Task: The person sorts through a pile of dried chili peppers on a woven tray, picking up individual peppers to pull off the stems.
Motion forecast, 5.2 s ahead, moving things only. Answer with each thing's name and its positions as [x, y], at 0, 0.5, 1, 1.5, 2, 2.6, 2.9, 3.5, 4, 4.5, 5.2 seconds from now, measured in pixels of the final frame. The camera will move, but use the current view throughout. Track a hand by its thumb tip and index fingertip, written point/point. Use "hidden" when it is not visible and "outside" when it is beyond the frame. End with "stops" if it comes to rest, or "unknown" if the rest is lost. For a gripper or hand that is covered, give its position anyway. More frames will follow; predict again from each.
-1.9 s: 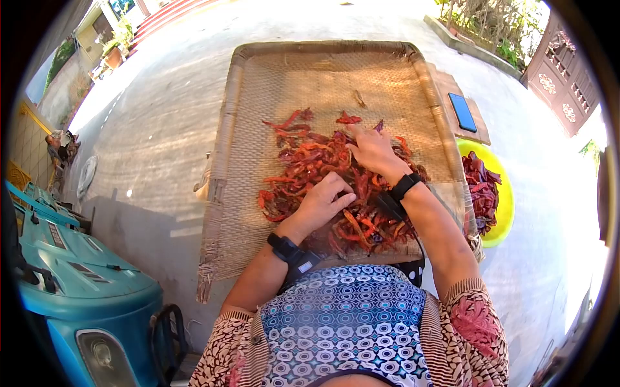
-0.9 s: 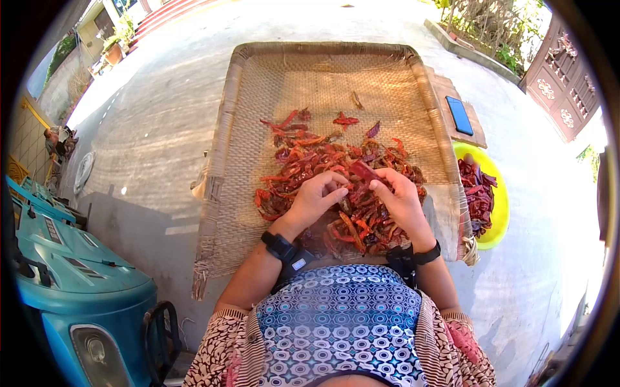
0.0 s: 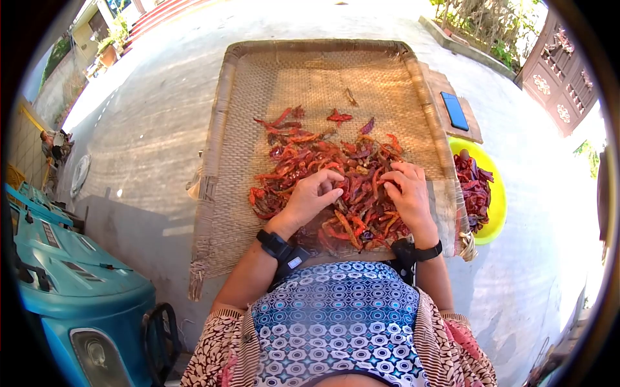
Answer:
slim dark red dried chili: hidden [345, 186] [476, 174] hidden hidden hidden hidden hidden hidden hidden hidden
short crimson dried chili: [409, 223] [409, 223] [409, 223] [409, 223] [409, 223] [409, 223] [407, 224] [422, 207] hidden hidden hidden
left hand: [340, 192]/[339, 180] [338, 186]/[340, 184] [341, 185]/[343, 180] [342, 186]/[344, 182] [342, 186]/[345, 183] [343, 188]/[345, 184] [343, 188]/[345, 184] [342, 187]/[345, 184] [338, 182]/[342, 179] [316, 165]/[323, 165] [320, 170]/[325, 171]
right hand: [389, 184]/[388, 177] [353, 193]/[355, 188] [479, 173]/[469, 164] [399, 201]/[401, 197] [409, 190]/[406, 182] [438, 198]/[433, 193] [415, 234]/[412, 218] [432, 212]/[434, 214] [475, 199]/[452, 199] [366, 232]/[359, 226] [375, 131]/[370, 120]

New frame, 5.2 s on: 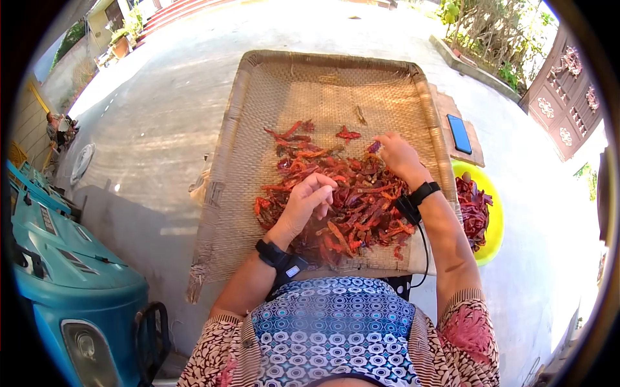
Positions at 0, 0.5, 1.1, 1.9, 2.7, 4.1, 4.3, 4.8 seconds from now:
purple dried chili: [374, 147] [362, 156] [340, 190] hidden hidden hidden hidden hidden
long dark red dried chili: hidden hidden hidden hidden hidden [426, 202] [482, 194] hidden
left hand: [328, 186]/[333, 187] [333, 188]/[335, 178] [327, 183]/[331, 187] [337, 229]/[339, 220] [354, 222]/[352, 214] [348, 218]/[350, 207] [341, 220]/[342, 209] [341, 210]/[342, 202]
right hand: [382, 151]/[378, 139] [367, 161]/[370, 157] [350, 194]/[351, 195] [452, 199]/[444, 191] [396, 214]/[389, 219] [433, 206]/[426, 205] [484, 208]/[478, 201] [438, 205]/[430, 200]

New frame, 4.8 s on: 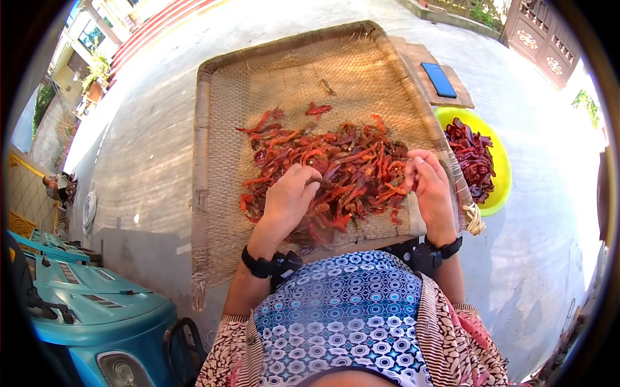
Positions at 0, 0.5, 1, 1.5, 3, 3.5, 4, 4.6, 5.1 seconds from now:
dark brownish dried chili: [321, 182] [342, 191] [468, 146] hidden hidden hidden hidden hidden hidden
bright red-orange dried chili: hidden hidden hidden hidden hidden [340, 184] [394, 145] hidden hidden
left hand: [318, 188]/[317, 180] [332, 196]/[332, 189] [325, 193]/[328, 179] [327, 182]/[325, 181] [337, 190]/[335, 189] [323, 178]/[325, 176] [321, 184]/[327, 175] [343, 211]/[346, 199] [328, 196]/[328, 191]
right hand: [419, 158]/[410, 155] [352, 193]/[352, 191] [476, 158]/[468, 153] [365, 180]/[361, 177] [370, 191]/[364, 185] [347, 198]/[347, 201] [398, 160]/[386, 167] [478, 143]/[465, 138] [433, 192]/[440, 190]

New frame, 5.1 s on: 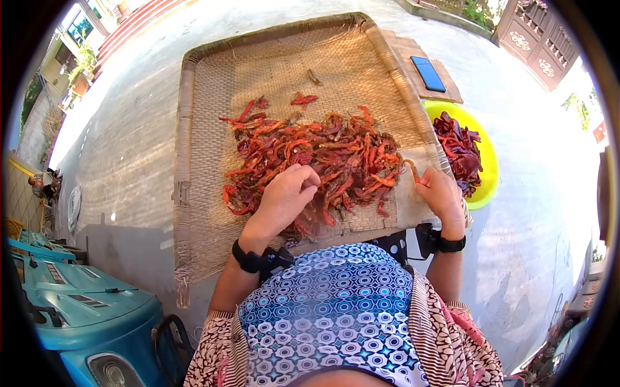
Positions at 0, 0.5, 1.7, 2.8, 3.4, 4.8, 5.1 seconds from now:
thin curved orange chili: [414, 171] [448, 128] hidden hidden hidden hidden hidden
left hand: [314, 188]/[314, 183] [316, 183]/[319, 178] [299, 222]/[304, 210] [279, 208]/[278, 197] [278, 227]/[274, 212] [289, 229]/[287, 218] [283, 206]/[278, 199]
right hand: [421, 184]/[428, 182] [455, 144]/[447, 142] [458, 144]/[446, 138] [369, 167]/[364, 178] [431, 151]/[418, 145] [409, 155]/[397, 152] [348, 200]/[343, 194]

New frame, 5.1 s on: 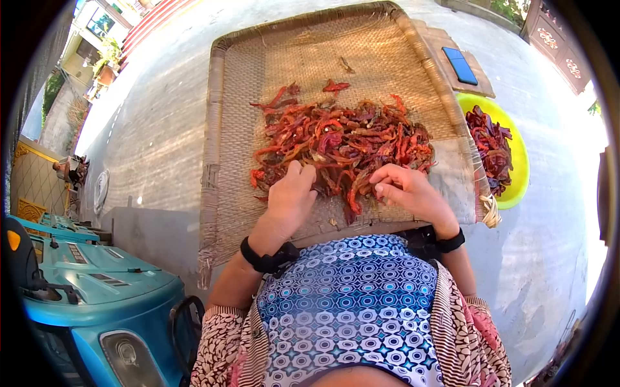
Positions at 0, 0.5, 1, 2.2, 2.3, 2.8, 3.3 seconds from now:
small red dried chili: hidden hidden hidden hidden [371, 136] [383, 159] [419, 152]
left hand: [312, 192]/[308, 184] [333, 211]/[329, 207] [344, 193]/[334, 190] [365, 155]/[372, 144] [365, 155]/[372, 144] [378, 170]/[380, 161] [346, 149]/[339, 141]
right hand: [379, 188]/[374, 182] [372, 185]/[369, 169] [380, 182]/[377, 170] [471, 141]/[455, 133] [459, 139]/[443, 135] [389, 159]/[387, 162] [426, 142]/[418, 150]

